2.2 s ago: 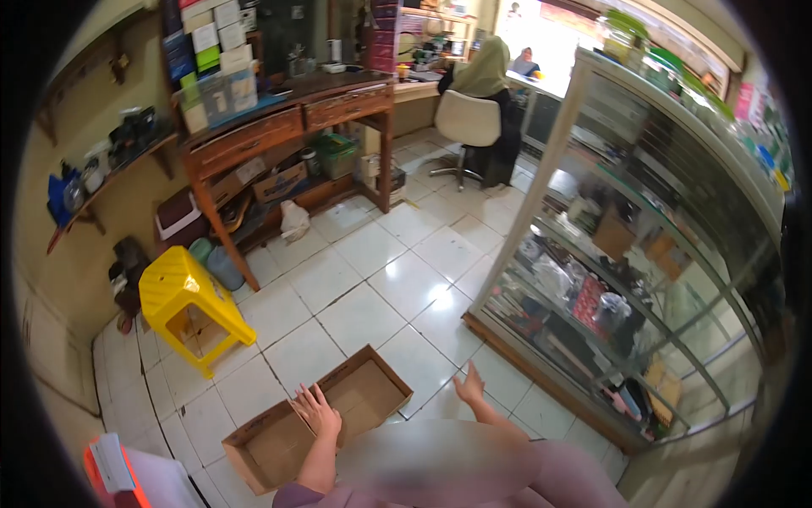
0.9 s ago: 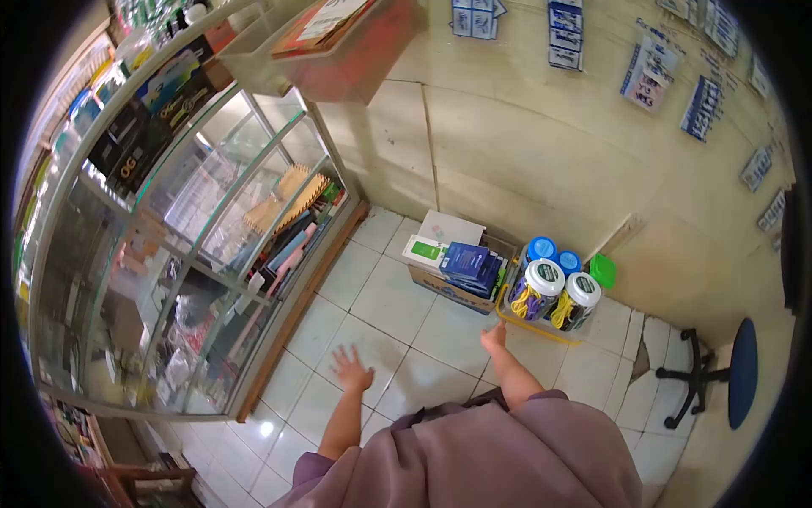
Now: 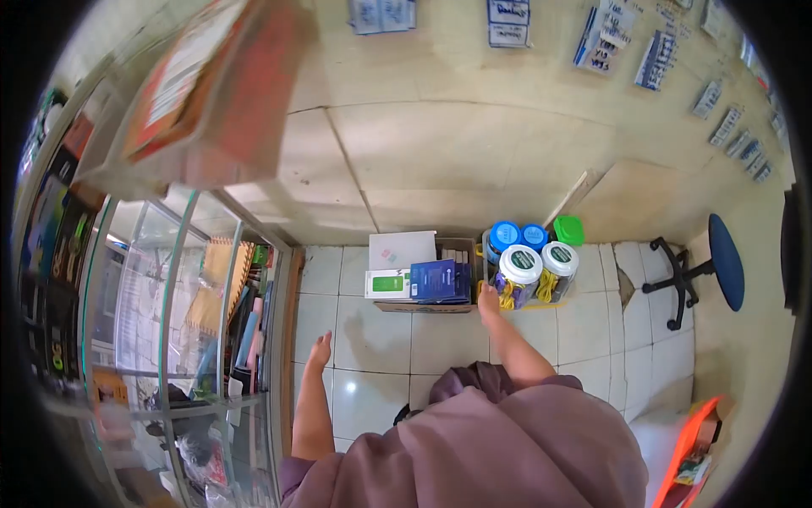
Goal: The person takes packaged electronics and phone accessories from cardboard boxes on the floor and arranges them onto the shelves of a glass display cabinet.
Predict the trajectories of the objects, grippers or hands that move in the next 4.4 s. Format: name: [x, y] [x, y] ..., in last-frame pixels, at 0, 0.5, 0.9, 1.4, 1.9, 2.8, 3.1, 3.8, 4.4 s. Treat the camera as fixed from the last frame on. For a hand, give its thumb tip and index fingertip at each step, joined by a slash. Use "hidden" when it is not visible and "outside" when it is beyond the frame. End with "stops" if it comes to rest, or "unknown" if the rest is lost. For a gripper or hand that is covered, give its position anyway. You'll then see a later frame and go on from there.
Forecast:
cardboard box of packaged accessories: [422, 273] [422, 273] [422, 273] [422, 272] [391, 285] [325, 357] [319, 366] stops
stack of dark blue boxes: [439, 281] [439, 281] [439, 281] [439, 281] [439, 281] [439, 281] [439, 281] [439, 281] [326, 353]
left hand: [330, 333]/[324, 335] [325, 291]/[324, 304] [347, 270]/[351, 284] [372, 266]/[382, 276] [345, 294]/[353, 299] [317, 400]/[323, 400] [311, 409]/[318, 411] [321, 429]/[319, 441] [333, 371]/[320, 386]
right hand: [484, 281]/[481, 288] [486, 248]/[484, 256] [481, 248]/[479, 259] [471, 244]/[462, 253] [431, 251]/[418, 261] [303, 304]/[319, 316] [300, 313]/[316, 322] [336, 312]/[338, 307] [333, 350]/[336, 326]

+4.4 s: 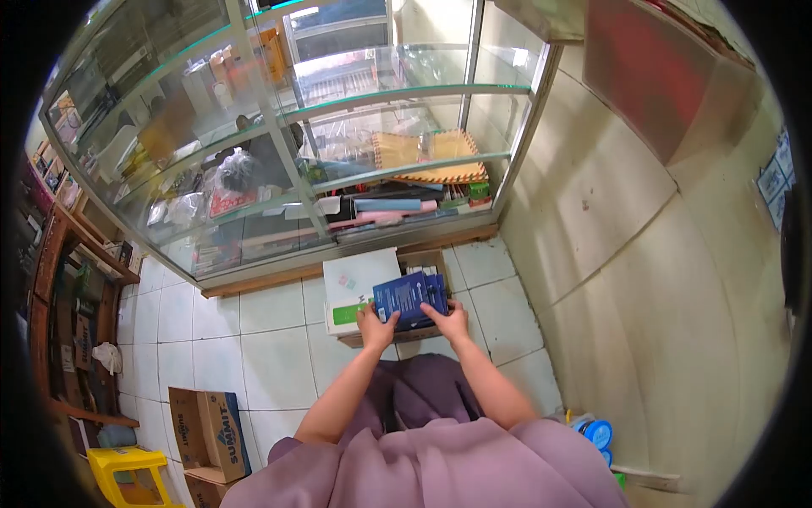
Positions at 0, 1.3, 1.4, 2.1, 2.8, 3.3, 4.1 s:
stack of dark blue boxes: [409, 298] [414, 288] [415, 289] [425, 240] [402, 133] [433, 77] [444, 103]
left hand: [396, 314]/[371, 304] [403, 315]/[382, 307] [406, 316]/[384, 307] [364, 258]/[405, 251] [409, 154]/[341, 128] [403, 72]/[396, 28] [411, 78]/[406, 43]
right hand: [424, 308]/[450, 302] [413, 303]/[446, 291] [418, 301]/[449, 291] [435, 263]/[470, 223] [453, 117]/[446, 126] [434, 41]/[442, 43] [446, 69]/[430, 32]

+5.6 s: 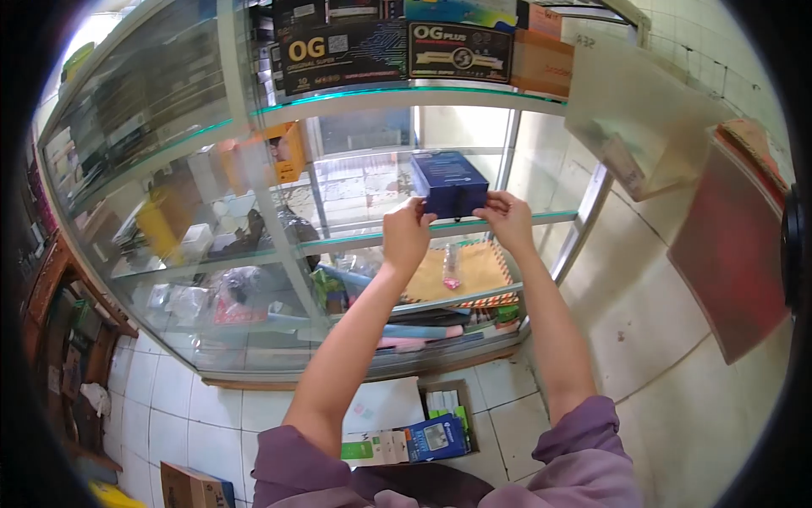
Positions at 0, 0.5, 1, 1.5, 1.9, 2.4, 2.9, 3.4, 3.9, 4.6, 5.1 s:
stack of dark blue boxes: [449, 183] [449, 182] [450, 183] [452, 183] [452, 180] [500, 155] [497, 133] [512, 149] stops
left hand: [428, 215]/[421, 202] [430, 211]/[422, 201] [432, 203]/[422, 196] [436, 187]/[424, 183] [440, 215]/[424, 201] [485, 168]/[476, 154] [506, 129]/[504, 128] [499, 155]/[499, 136] [502, 153]/[489, 134] [488, 224]/[473, 205] [361, 454]/[356, 442]
right hand: [475, 214]/[483, 196] [479, 211]/[484, 198] [482, 199]/[486, 194] [483, 186]/[485, 178] [479, 211]/[488, 197] [515, 174]/[523, 172] [509, 171]/[514, 160] [514, 169]/[528, 143] [511, 169]/[510, 144] [507, 205]/[513, 198] [462, 426]/[471, 410]

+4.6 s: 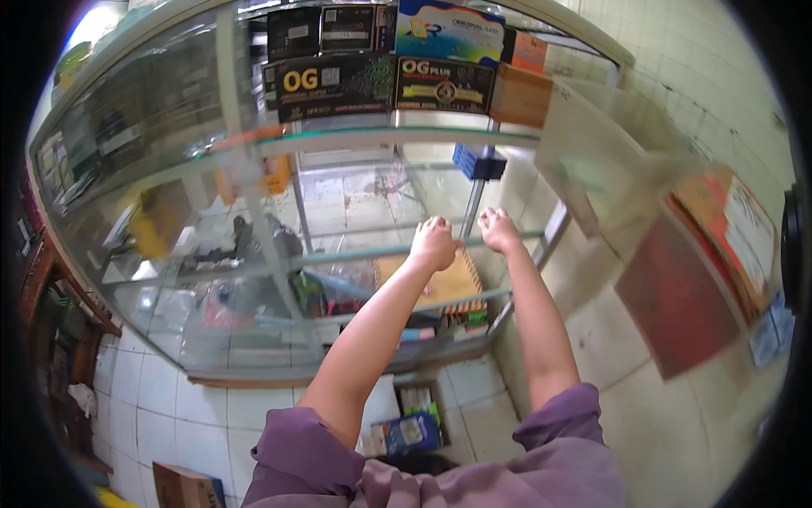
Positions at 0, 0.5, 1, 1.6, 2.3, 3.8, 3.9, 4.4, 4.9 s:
bunch of white and green boxes: [351, 444] [351, 444] [351, 444] [339, 447] [396, 402] [465, 166] [464, 161] [458, 135] [451, 151]
left hand: [459, 244]/[446, 225] [345, 447]/[341, 436] [405, 459]/[403, 460] [334, 453]/[335, 448] [376, 419]/[367, 407] [466, 199]/[447, 174] [468, 190]/[449, 171] [458, 164]/[462, 160] [443, 206]/[440, 202]
right hand: [478, 224]/[484, 217] [434, 421]/[442, 407] [389, 412]/[392, 398] [349, 447]/[348, 431] [381, 428]/[404, 405] [458, 201]/[471, 190] [458, 193]/[470, 178] [454, 164]/[454, 164] [453, 194]/[452, 186]

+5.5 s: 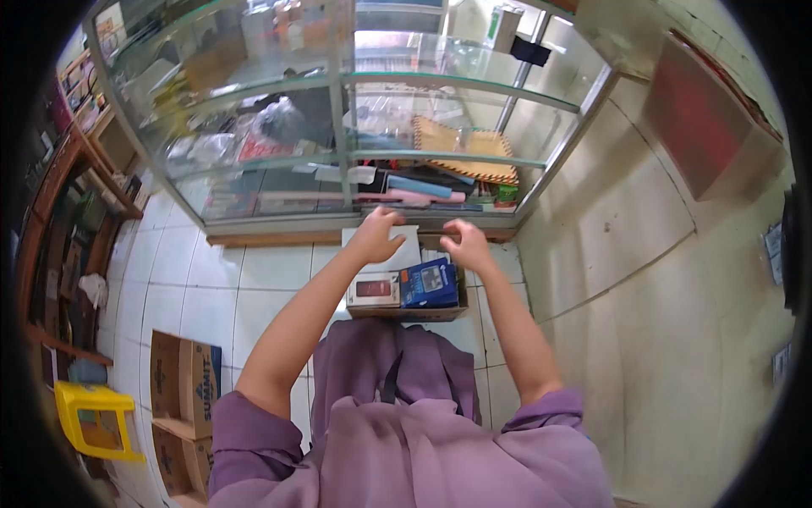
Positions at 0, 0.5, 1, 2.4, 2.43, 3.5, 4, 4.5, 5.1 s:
blue battery package: [429, 283] [418, 286] [441, 295] [545, 48] [546, 47] [531, 27] [530, 45] [529, 31] [534, 36]
left hand: [404, 239]/[401, 222] [393, 297]/[390, 266] [429, 302]/[442, 257] [539, 64]/[527, 36] [542, 61]/[528, 35] [535, 46]/[536, 36] [546, 63]/[536, 39] [538, 57]/[536, 39] [523, 63]/[515, 41]
right hand: [443, 242]/[447, 227] [425, 269]/[440, 244] [453, 294]/[457, 300] [561, 59]/[575, 67] [561, 57]/[575, 65] [535, 32]/[537, 26] [545, 46]/[554, 42] [537, 41]/[541, 38] [536, 63]/[548, 52]

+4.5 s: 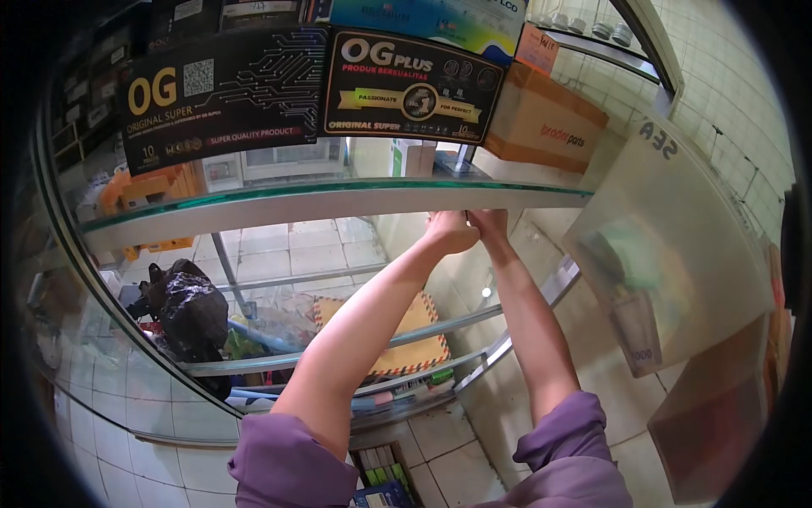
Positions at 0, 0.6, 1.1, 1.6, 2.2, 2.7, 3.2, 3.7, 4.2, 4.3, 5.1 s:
blue battery package: [382, 497] [382, 497] [382, 497] [378, 500] [378, 497] [419, 492] [447, 459] [477, 183] [462, 187] [463, 186] [456, 181]
left hand: [473, 235]/[467, 196] [451, 259]/[434, 211] [385, 499]/[386, 471] outside [374, 507]/outside outside/[406, 502] [427, 490]/[360, 448] [489, 198]/[471, 173] [472, 198]/[463, 172] [479, 201]/[473, 172] [456, 190]/[452, 171]
right hand: [467, 198]/[471, 187] [466, 233]/[483, 208] [463, 456]/[479, 432] outside/[414, 500] outside/[416, 502] outside [493, 481]/[487, 450] [511, 197]/[523, 183] [492, 200]/[510, 177] [493, 198]/[503, 183] [475, 191]/[478, 179]

